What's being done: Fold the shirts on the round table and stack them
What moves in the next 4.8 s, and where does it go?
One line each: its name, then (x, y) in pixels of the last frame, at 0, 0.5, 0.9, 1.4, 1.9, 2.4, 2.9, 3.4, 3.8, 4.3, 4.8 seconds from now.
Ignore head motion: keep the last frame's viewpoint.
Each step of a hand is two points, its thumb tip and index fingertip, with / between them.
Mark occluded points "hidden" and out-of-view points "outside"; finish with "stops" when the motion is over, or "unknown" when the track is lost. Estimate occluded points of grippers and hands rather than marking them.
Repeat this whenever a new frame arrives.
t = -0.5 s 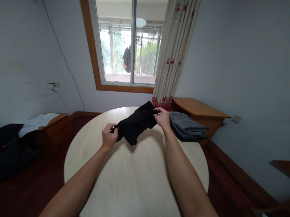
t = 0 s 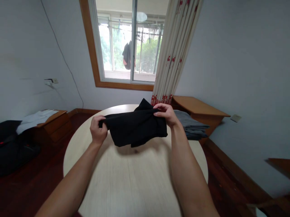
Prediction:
black shirt: (136, 125) (138, 121) (138, 122) (135, 139) (130, 156) (132, 147) (128, 124) (129, 135) (131, 141) (103, 106) (103, 116)
left hand: (105, 121)/(105, 120) (108, 121)/(109, 120) (105, 120)/(106, 120) (104, 125)/(107, 121) (123, 143)/(125, 140) (111, 123)/(113, 122) (86, 119)/(82, 117) unknown
right hand: (152, 114)/(152, 109) (152, 109)/(154, 106) (151, 105)/(152, 103) (140, 128)/(136, 123) (135, 141)/(133, 133) (140, 120)/(141, 121) (169, 105)/(167, 107) (150, 117)/(153, 115) (131, 137)/(128, 133) (167, 108)/(167, 106) (174, 121)/(176, 122)

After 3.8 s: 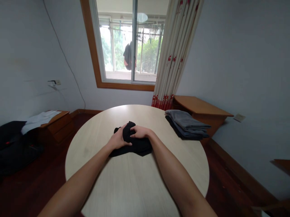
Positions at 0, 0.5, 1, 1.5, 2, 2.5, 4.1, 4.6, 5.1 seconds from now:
black shirt: (131, 141) (105, 106) (105, 117) (97, 126) stops
gray printed shirt: (187, 121) (187, 121) (193, 121) (188, 116) (138, 140) (138, 139) (127, 131) (134, 145) (134, 146)
left hand: (131, 144)/(128, 125) (103, 105)/(98, 94) (106, 126)/(104, 118) (127, 127)/(127, 122) (134, 137)/(132, 122) (131, 135)/(129, 133) unknown
right hand: (132, 137)/(129, 133) (167, 108)/(167, 106) (175, 122)/(177, 122) (177, 113)/(174, 109) (145, 128)/(141, 128) (149, 131)/(148, 129) (179, 119)/(176, 122) (172, 119)/(169, 119) (155, 136)/(156, 129)

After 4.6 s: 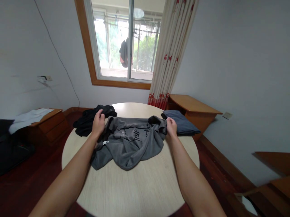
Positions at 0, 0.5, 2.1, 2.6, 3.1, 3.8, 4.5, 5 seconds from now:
gray printed shirt: (131, 140) (131, 141) (107, 98) (99, 109) stops
slate blue garment with white trim: (182, 122) (182, 122) (182, 122) (183, 120) (156, 128) (141, 131) (134, 131) (135, 127)
left hand: (105, 114)/(106, 111) (117, 128)/(115, 127) (94, 86)/(87, 82) (104, 108)/(93, 100) (132, 134)/(131, 121) (129, 127)/(130, 130) (118, 120)/(118, 123) (97, 113)/(99, 115)
right hand: (167, 116)/(165, 116) (151, 133)/(152, 126) (153, 123)/(155, 117) (175, 127)/(180, 122) (153, 120)/(154, 118) (155, 121)/(155, 124) (153, 126)/(152, 126) (172, 119)/(171, 119)

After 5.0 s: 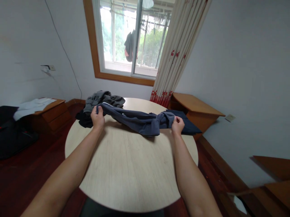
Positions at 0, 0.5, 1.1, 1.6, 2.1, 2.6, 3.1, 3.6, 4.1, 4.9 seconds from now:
slate blue garment with white trim: (138, 122) (139, 131) (141, 128) (138, 135) (144, 131) (112, 101) (101, 102) stops
navy collared shirt: (188, 124) (188, 124) (188, 124) (188, 124) (188, 124) (188, 124) (184, 120) (168, 122) (144, 126) (142, 125)
left hand: (100, 106)/(102, 108) (130, 127)/(131, 124) (117, 117)/(123, 115) (127, 119)/(129, 117) (138, 116)/(145, 111) (108, 99)/(101, 99) (130, 122)/(128, 115) (130, 127)/(129, 119) (137, 140)/(141, 126) (136, 134)/(140, 129)
right hand: (175, 117)/(173, 117) (148, 126)/(148, 122) (166, 115)/(165, 116) (144, 121)/(145, 124) (165, 113)/(161, 118) (164, 115)/(162, 119) (174, 128)/(177, 122) (165, 113)/(164, 112) (154, 116)/(154, 116) (149, 123)/(150, 115)

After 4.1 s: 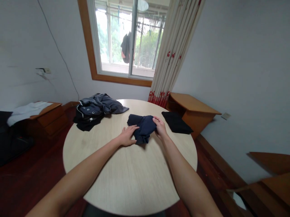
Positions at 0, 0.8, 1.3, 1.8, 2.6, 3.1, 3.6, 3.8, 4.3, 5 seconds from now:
navy collared shirt: (143, 128) (141, 127) (149, 127) (140, 134) (140, 147) (134, 124) (133, 129) (136, 134) (135, 121) (136, 133)
left hand: (136, 141)/(140, 127) (135, 135)/(139, 130) (134, 129)/(136, 128) (121, 117)/(121, 116) (133, 138)/(129, 137) (101, 105)/(102, 109) (125, 130)/(127, 121) (129, 136)/(130, 125) (106, 113)/(108, 111) (133, 140)/(130, 124)
right hand: (152, 117)/(153, 116) (148, 124)/(148, 116) (161, 119)/(162, 116) (156, 122)/(157, 122) (147, 131)/(146, 130) (172, 116)/(172, 118) (147, 126)/(147, 122) (145, 128)/(148, 125) (166, 114)/(166, 118) (152, 121)/(154, 124)

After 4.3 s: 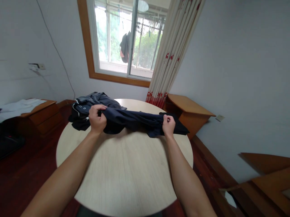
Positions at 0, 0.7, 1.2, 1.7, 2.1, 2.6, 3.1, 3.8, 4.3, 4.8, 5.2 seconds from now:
navy collared shirt: (134, 121) (134, 133) (135, 132) (134, 122) (91, 89) (88, 110) stops
black polo shirt with white tag: (180, 127) (180, 127) (180, 127) (180, 127) (180, 127) (180, 127) (168, 122) (135, 138) (126, 153) (130, 145) (132, 145)
left hand: (104, 112)/(106, 110) (130, 140)/(128, 124) (123, 126)/(127, 123) (127, 113)/(128, 105) (100, 97)/(100, 89) (128, 123)/(127, 116) (131, 133)/(131, 128) (128, 119)/(128, 122) (128, 136)/(129, 132) (121, 140)/(127, 134) (113, 139)/(124, 137)
right hand: (164, 115)/(163, 119) (150, 121)/(152, 125) (149, 129)/(149, 126) (151, 119)/(149, 116) (155, 118)/(154, 120) (165, 128)/(170, 123) (156, 125)/(158, 122) (146, 123)/(145, 125) (141, 134)/(140, 130) (146, 124)/(144, 125) (147, 129)/(144, 125)

